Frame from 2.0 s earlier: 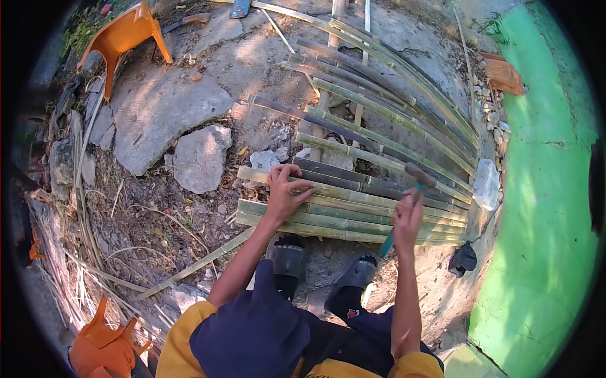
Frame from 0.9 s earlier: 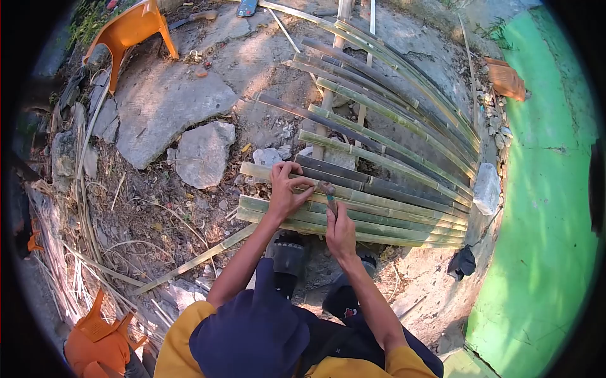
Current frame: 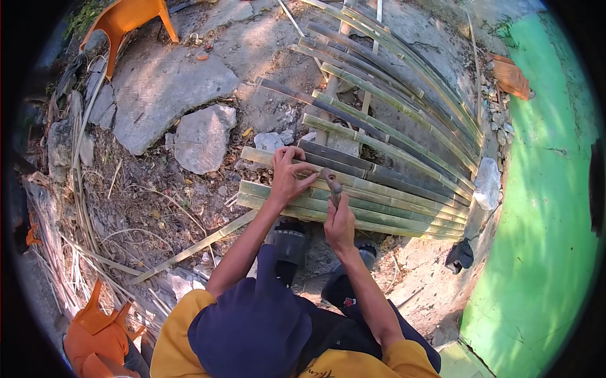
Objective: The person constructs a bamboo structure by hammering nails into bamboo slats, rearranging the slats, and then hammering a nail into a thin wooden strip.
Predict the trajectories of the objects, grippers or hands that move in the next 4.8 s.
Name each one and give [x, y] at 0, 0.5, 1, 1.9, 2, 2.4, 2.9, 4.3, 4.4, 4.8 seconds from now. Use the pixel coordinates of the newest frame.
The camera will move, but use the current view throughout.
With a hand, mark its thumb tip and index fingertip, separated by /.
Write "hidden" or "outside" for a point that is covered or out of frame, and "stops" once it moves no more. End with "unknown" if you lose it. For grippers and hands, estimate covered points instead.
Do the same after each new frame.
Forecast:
hammer with teal handle: [335, 194] [338, 188] [370, 172] [387, 158] [387, 155] [342, 152] [343, 148] [339, 185] [341, 186] [345, 188]
left hand: [315, 174]/[313, 168] [314, 176]/[313, 169] [316, 173]/[315, 167] [318, 158]/[319, 151] [319, 156]/[318, 150] [319, 155]/[318, 150] [323, 156]/[321, 147] [326, 156]/[324, 152] stops
right hand: [333, 200]/[338, 193] [331, 198]/[335, 192] [362, 164]/[372, 161] [367, 151]/[381, 147] [371, 148]/[384, 147] [324, 147]/[337, 148] [324, 148]/[338, 147] [337, 187]/[342, 179] [338, 187]/[342, 180] [343, 190]/[346, 182]

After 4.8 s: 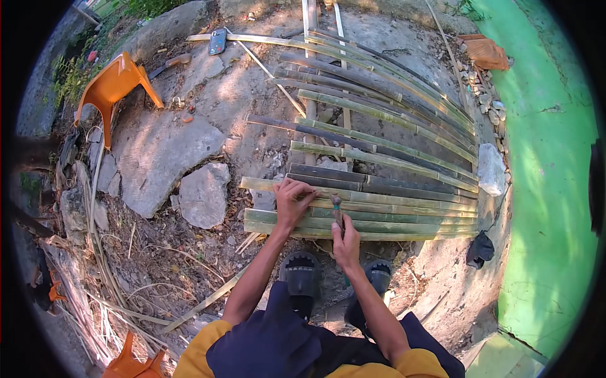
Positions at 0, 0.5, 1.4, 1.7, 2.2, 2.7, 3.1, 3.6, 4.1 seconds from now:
hammer with teal handle: [339, 218] [342, 219] [353, 218] [357, 216] [358, 217] [359, 218] [358, 217] [413, 196] [433, 259]
left hand: [316, 191]/[312, 189] [317, 193]/[313, 186] [287, 90]/[275, 82] [307, 96]/[293, 99] [318, 113]/[303, 114] [318, 111]/[306, 114] [318, 108]/[308, 113] [273, 119]/[269, 110] [267, 95]/[263, 88]
right hand: [336, 221]/[339, 213] [340, 223]/[343, 216] [345, 219]/[353, 213] [345, 219]/[355, 212] [346, 218]/[354, 211] [345, 217]/[354, 211] [346, 217]/[354, 211] [413, 201]/[418, 191] [428, 269]/[432, 266]

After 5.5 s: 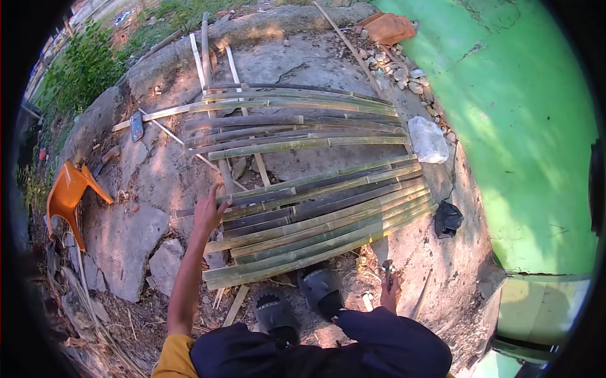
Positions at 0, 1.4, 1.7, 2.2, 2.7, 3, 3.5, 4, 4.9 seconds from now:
left hand: [230, 199]/[217, 183] [224, 202]/[220, 196] [227, 207]/[219, 195] [230, 215]/[225, 202] [230, 212]/[217, 194] [239, 230]/[232, 216] [211, 242]/[198, 232] [242, 271]/[212, 239] [227, 226]/[221, 227]
right hand: [384, 279]/[389, 275] [383, 281]/[387, 278] [382, 280]/[385, 278] [382, 281]/[386, 278] [381, 283]/[387, 276] [378, 286]/[386, 278] [419, 229]/[426, 220] [427, 196]/[431, 195] [414, 184]/[419, 173]

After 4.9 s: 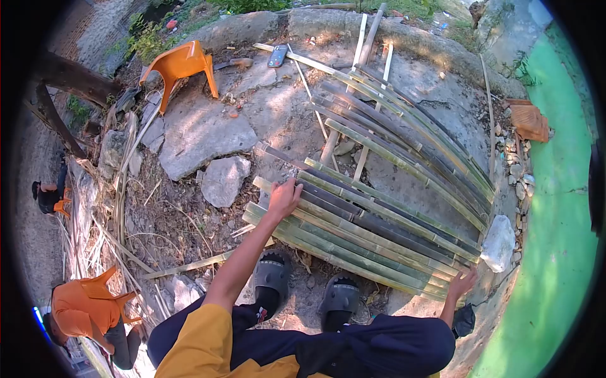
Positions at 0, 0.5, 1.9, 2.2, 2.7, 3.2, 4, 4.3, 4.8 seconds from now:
wide green bamboo slat: [414, 168] [414, 168] [414, 168] [414, 168] [414, 168] [414, 168] [404, 175] [403, 173] [401, 189]
dark bamboo slat: hidden hidden hidden [398, 150] [390, 149] [389, 149] [385, 146] stops
gray-brown bamboo slat: [407, 139] [407, 139] [407, 139] [407, 139] [395, 139] [395, 145] [402, 153] stops
bunch of green and dark bamboo slats: [423, 124] [423, 124] [423, 124] [423, 124] [423, 124] [423, 124] [422, 130] [416, 134] [418, 135]
left hand: [301, 184]/[295, 180] [302, 182]/[296, 181] [298, 183]/[294, 179] [320, 150]/[311, 137] [332, 138]/[333, 137] [334, 140]/[328, 136] [335, 138]/[332, 135] [334, 131]/[329, 126] [321, 148]/[311, 145]
right hand: [463, 270]/[473, 265] [356, 180]/[356, 170] [336, 129]/[332, 130] [340, 144]/[340, 145] [375, 118]/[384, 128] [370, 125]/[380, 131] [388, 113]/[405, 92] [380, 114]/[389, 102] [380, 138]/[382, 130]

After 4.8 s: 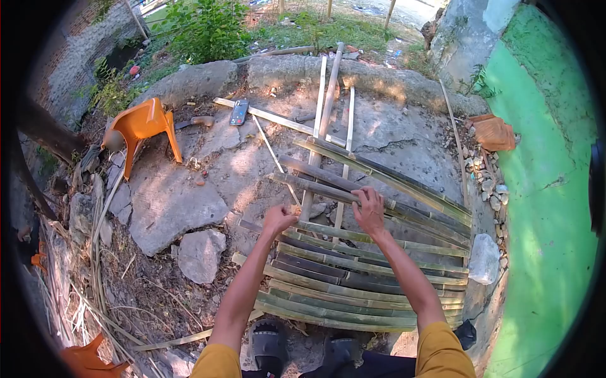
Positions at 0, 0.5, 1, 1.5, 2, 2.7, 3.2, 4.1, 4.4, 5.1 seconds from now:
wide green bamboo slat: [381, 240] [388, 243] [394, 246] [396, 233] [388, 229] [388, 225] [400, 237] stops
dark bamboo slat: [365, 202] [370, 207] [390, 216] [390, 216] [383, 209] [374, 215] [377, 219] [380, 227] stops
left hand: [296, 215]/[285, 212] [304, 224]/[292, 218] [304, 226]/[296, 214] [300, 202]/[287, 184] [290, 175]/[271, 172] [277, 179]/[253, 181] [289, 197]/[255, 190] [305, 231]/[291, 232] [304, 232]/[292, 235] [300, 234]/[290, 237]
right hand: [356, 199]/[358, 191] [352, 205]/[351, 195] [394, 244]/[398, 239] [402, 237]/[403, 231] [394, 216]/[400, 205] [378, 215]/[378, 215] [349, 236]/[343, 233] [332, 239]/[344, 233] [340, 226]/[341, 219] [340, 222]/[340, 219]

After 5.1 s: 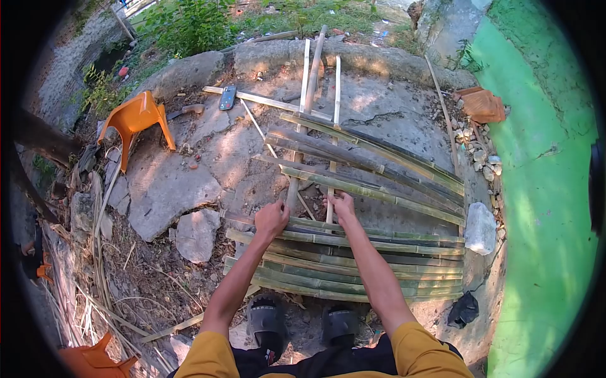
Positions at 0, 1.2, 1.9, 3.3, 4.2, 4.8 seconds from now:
thin pale wooden strip: [334, 144] [334, 134] [331, 140] [359, 129] [349, 159] [356, 193]
bamboo slat panel on pole: [346, 268] [350, 267] [346, 270] [348, 274] [348, 267] [360, 269]
left hand: [289, 203]/[280, 208] [296, 199]/[282, 205] [296, 203]/[282, 207] [294, 205]/[279, 210] [295, 205]/[283, 207] [298, 176]/[294, 178]
right hand: [329, 192]/[329, 189] [330, 191]/[326, 194] [325, 201]/[323, 196] [368, 166]/[362, 165] [354, 218]/[348, 215] [390, 284]/[383, 282]

